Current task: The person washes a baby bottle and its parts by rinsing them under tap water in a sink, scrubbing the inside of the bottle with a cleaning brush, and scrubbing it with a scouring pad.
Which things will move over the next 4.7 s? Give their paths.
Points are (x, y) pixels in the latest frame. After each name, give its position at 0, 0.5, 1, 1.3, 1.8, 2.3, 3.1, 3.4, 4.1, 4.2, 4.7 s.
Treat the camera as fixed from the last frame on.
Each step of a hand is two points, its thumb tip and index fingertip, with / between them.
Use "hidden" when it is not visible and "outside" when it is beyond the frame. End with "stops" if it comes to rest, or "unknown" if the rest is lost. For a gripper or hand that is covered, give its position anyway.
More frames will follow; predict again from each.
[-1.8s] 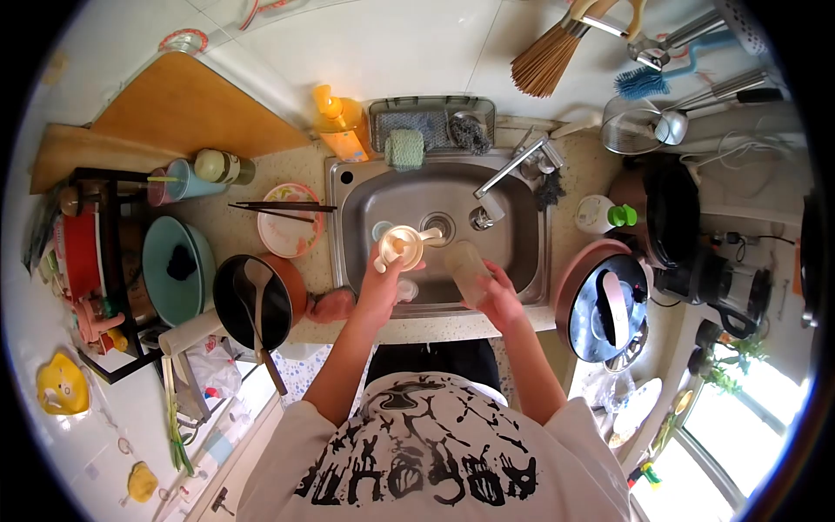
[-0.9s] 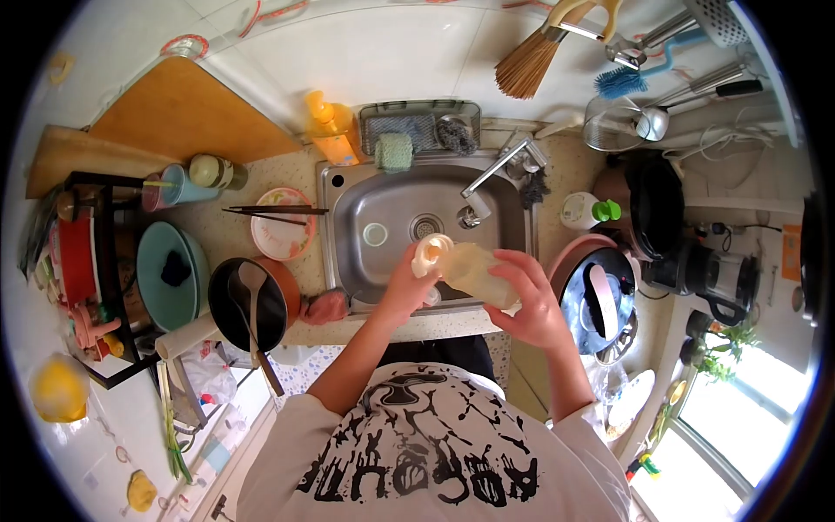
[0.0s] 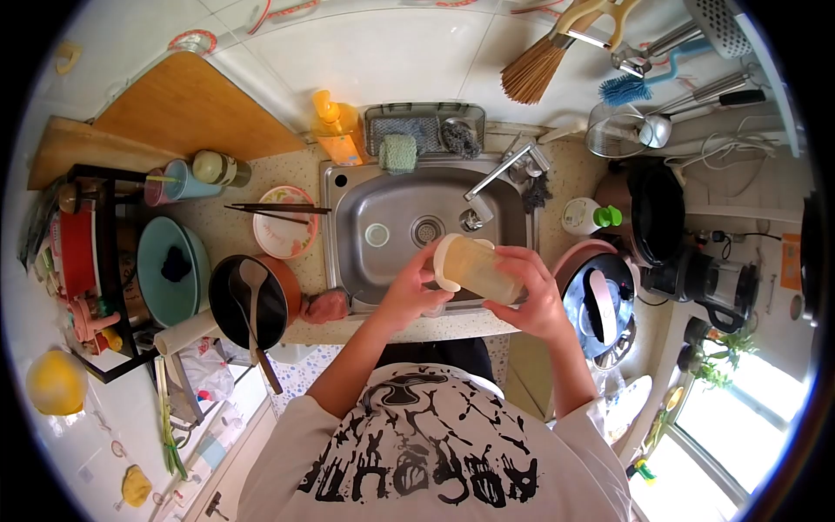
translucent baby bottle body: (480, 270) (472, 272) (501, 259) (482, 263) (473, 263) (502, 248) (461, 263) (460, 264) (467, 262) stops
cream bottle lid with handles and brown cap: (447, 261) (438, 252) (384, 232) (386, 231) (392, 230) (396, 231) (427, 245) (427, 245) (424, 243) stops
clear silicone nipple: (428, 294) (425, 291) (384, 272) (386, 274) (389, 278) (391, 280) (420, 298) (419, 298) (414, 299) stops
left hand: (451, 292)/(446, 240) (416, 243)/(438, 244) (361, 235)/(381, 228) (359, 234)/(384, 226) (363, 235)/(391, 225) (371, 236)/(393, 226) (419, 256)/(422, 234) (419, 256)/(422, 234) (417, 259)/(416, 230) stops
right hand: (493, 303)/(501, 265) (491, 302)/(496, 268) (505, 273)/(517, 243) (488, 274)/(503, 246) (486, 273)/(493, 252) (509, 277)/(535, 238) (487, 294)/(484, 275) (484, 294)/(483, 278) (480, 294)/(498, 261) (479, 292)/(498, 259) (476, 289)/(496, 255)

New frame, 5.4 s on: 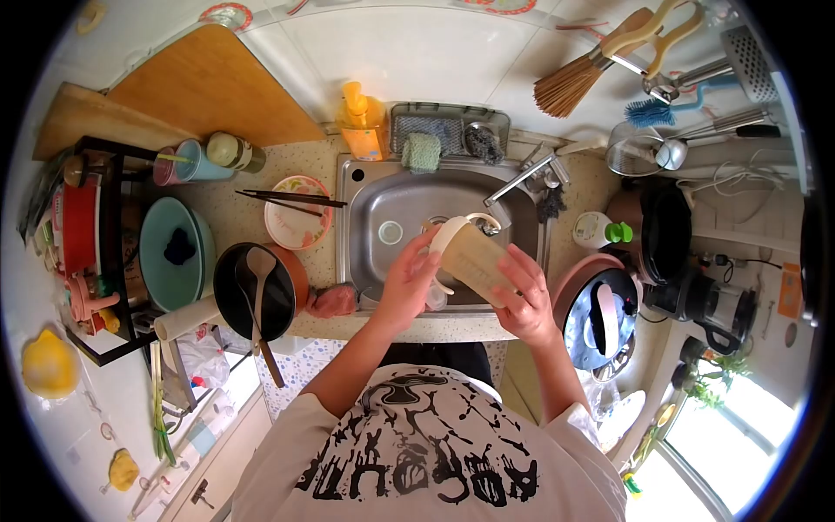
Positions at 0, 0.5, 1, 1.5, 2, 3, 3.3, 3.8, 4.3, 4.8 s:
translucent baby bottle body: (480, 262) (501, 263) (494, 272) (484, 282) (474, 282) (482, 281) (476, 282) (479, 275) (479, 282) (485, 303)
cream bottle lid with handles and brown cap: (446, 239) (460, 240) (463, 246) (464, 253) (458, 246) (450, 254) (449, 255) (452, 246) (456, 251) (485, 273)
clear silicone nipple: (436, 299) hidden hidden hidden hidden hidden hidden (423, 286) (444, 289) (465, 292)
left hand: (439, 256)/(439, 231) (455, 270)/(445, 232) (457, 276)/(454, 243) (454, 279)/(416, 228) (447, 265)/(425, 213) (458, 286)/(424, 201) (458, 287)/(424, 202) (447, 267)/(417, 205) (457, 272)/(454, 224) (472, 297)/(487, 252)
right hand: (496, 288)/(499, 288) (497, 287)/(527, 251) (508, 280)/(490, 259) (517, 272)/(465, 278) (509, 267)/(466, 268) (508, 286)/(475, 268) (506, 281)/(464, 275) (502, 279)/(471, 274) (497, 291)/(466, 283) (481, 328)/(488, 284)

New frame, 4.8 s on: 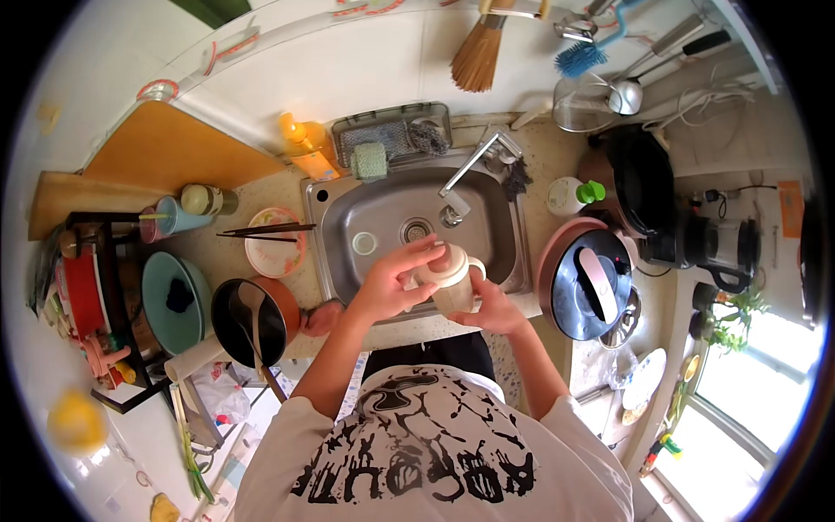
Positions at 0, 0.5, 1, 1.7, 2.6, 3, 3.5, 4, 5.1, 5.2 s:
translucent baby bottle body: (454, 292) (480, 299) (500, 305) hidden hidden hidden hidden hidden hidden hidden
cream bottle lid with handles and brown cap: (444, 264) (471, 276) (489, 287) (550, 211) (546, 195) (552, 192) stops
clear silicone nipple: (424, 286) (445, 285) (462, 285) (432, 285) (424, 280) (420, 264) (431, 235) (436, 225) (426, 233) (426, 233)
left hand: (431, 290)/(437, 243) (465, 307)/(468, 253) (476, 305)/(491, 264) (441, 290)/(458, 257) (429, 279)/(435, 259) (420, 258)/(420, 245) (406, 225)/(428, 226) (411, 211)/(436, 210) (421, 233)/(420, 226) (419, 235)/(418, 228)
right hand: (454, 318)/(456, 274) (467, 314)/(488, 270) (483, 314)/(513, 267) (545, 224)/(560, 195) (534, 203)/(560, 183) (535, 200)/(561, 178) (475, 186)/(486, 157) (462, 211)/(464, 199) (442, 222)/(440, 215) (440, 223)/(438, 214)

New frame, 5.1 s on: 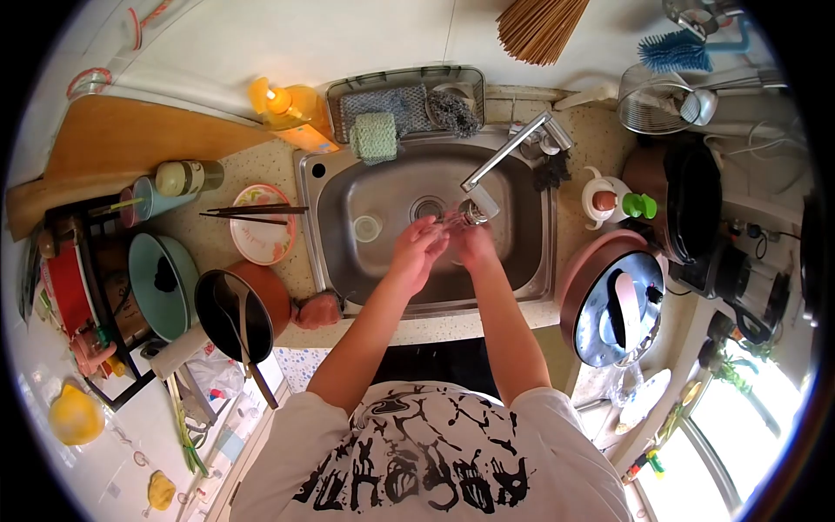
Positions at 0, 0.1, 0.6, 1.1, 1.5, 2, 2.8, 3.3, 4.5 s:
clear silicone nipple: (441, 228) (440, 229) (421, 241) (418, 241) (458, 217) (450, 226) (395, 272) (393, 279) (351, 298)
cream bottle handle ring: (464, 252) (464, 252) (464, 252) (464, 252) (464, 252) (465, 248) (455, 206) (422, 236) (343, 271)
small round clear bottle cap: (367, 228) (367, 228) (367, 228) (367, 228) (367, 228) (367, 228) (367, 228) (367, 228) (413, 215)
left hand: (435, 229)/(433, 219) (431, 231)/(431, 221) (419, 233)/(418, 225) (414, 236)/(414, 227) (435, 203)/(457, 203) (435, 218)/(445, 210) (382, 266)/(392, 253) (393, 268)/(392, 255) (345, 282)/(355, 281)
right hand: (461, 213)/(459, 203) (458, 214)/(456, 203) (464, 216)/(464, 208) (460, 228)/(460, 216) (476, 220)/(472, 218) (470, 242)/(473, 237) (477, 193)/(464, 191) (430, 232)/(440, 212) (401, 224)/(409, 200)

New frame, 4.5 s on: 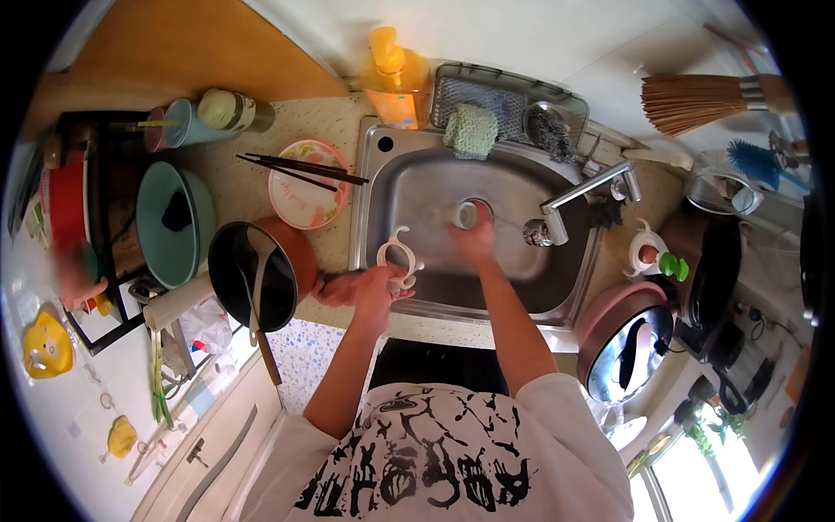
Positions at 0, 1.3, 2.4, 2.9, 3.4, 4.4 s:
clear silicone nipple: (394, 287) (455, 241) (472, 244) (479, 245) (467, 237) hidden
cream bottle handle ring: (397, 258) (447, 210) (476, 221) (475, 214) (465, 202) (436, 218)
small round clear bottle cap: (467, 215) (530, 243) (535, 252) (535, 254) (521, 247) (515, 241)
left hand: (392, 270)/(402, 271) (449, 223)/(455, 220) (473, 222)/(475, 231) (481, 225)/(486, 226) (477, 209)/(471, 210) (458, 233)/(444, 228)
right hand: (454, 222)/(468, 200) (546, 242)/(537, 224) (553, 249)/(540, 233) (551, 247)/(536, 238) (539, 231)/(520, 229) (508, 229)/(509, 226)

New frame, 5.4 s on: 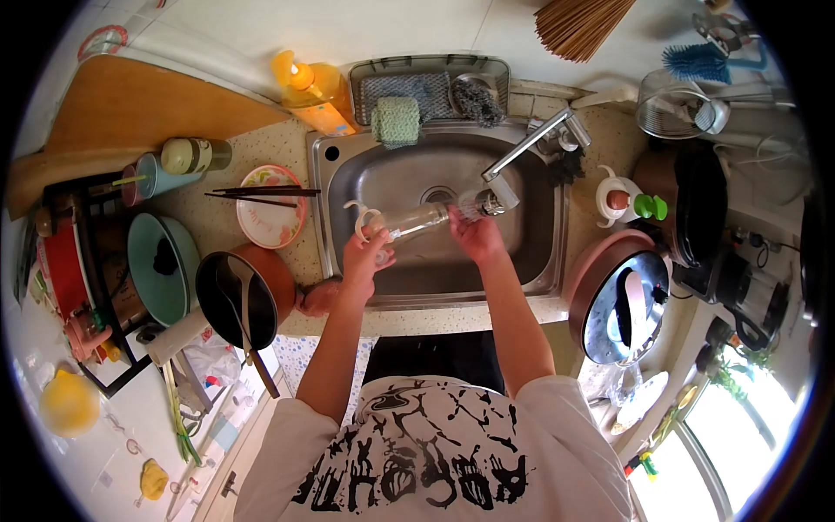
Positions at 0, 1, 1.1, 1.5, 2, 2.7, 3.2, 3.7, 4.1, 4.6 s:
clear silicone nipple: (384, 256) (423, 246) (431, 245) hidden hidden (416, 252) (407, 263) (398, 266) hidden hidden
cream bottle handle ring: (368, 223) (409, 214) (415, 213) (440, 204) (426, 209) (409, 230) (394, 227) (396, 236) (402, 245) (396, 235)
small round clear bottle cap: (470, 209) (491, 228) (492, 229) (504, 238) (504, 245) (490, 237) (492, 231) stops
left hand: (384, 232)/(378, 228) (423, 215)/(422, 219) (432, 213)/(429, 217) (468, 206)/(461, 208) (451, 218)/(441, 213) (399, 229)/(418, 230) (401, 239)/(406, 231) (428, 264)/(403, 224) (428, 278)/(408, 244) (419, 257)/(407, 230)
right hand: (474, 203)/(462, 202) (498, 209)/(492, 204) (500, 207)/(498, 200) (501, 219)/(507, 204) (505, 217)/(512, 200) (494, 191)/(497, 195) (500, 181)/(487, 196) stops

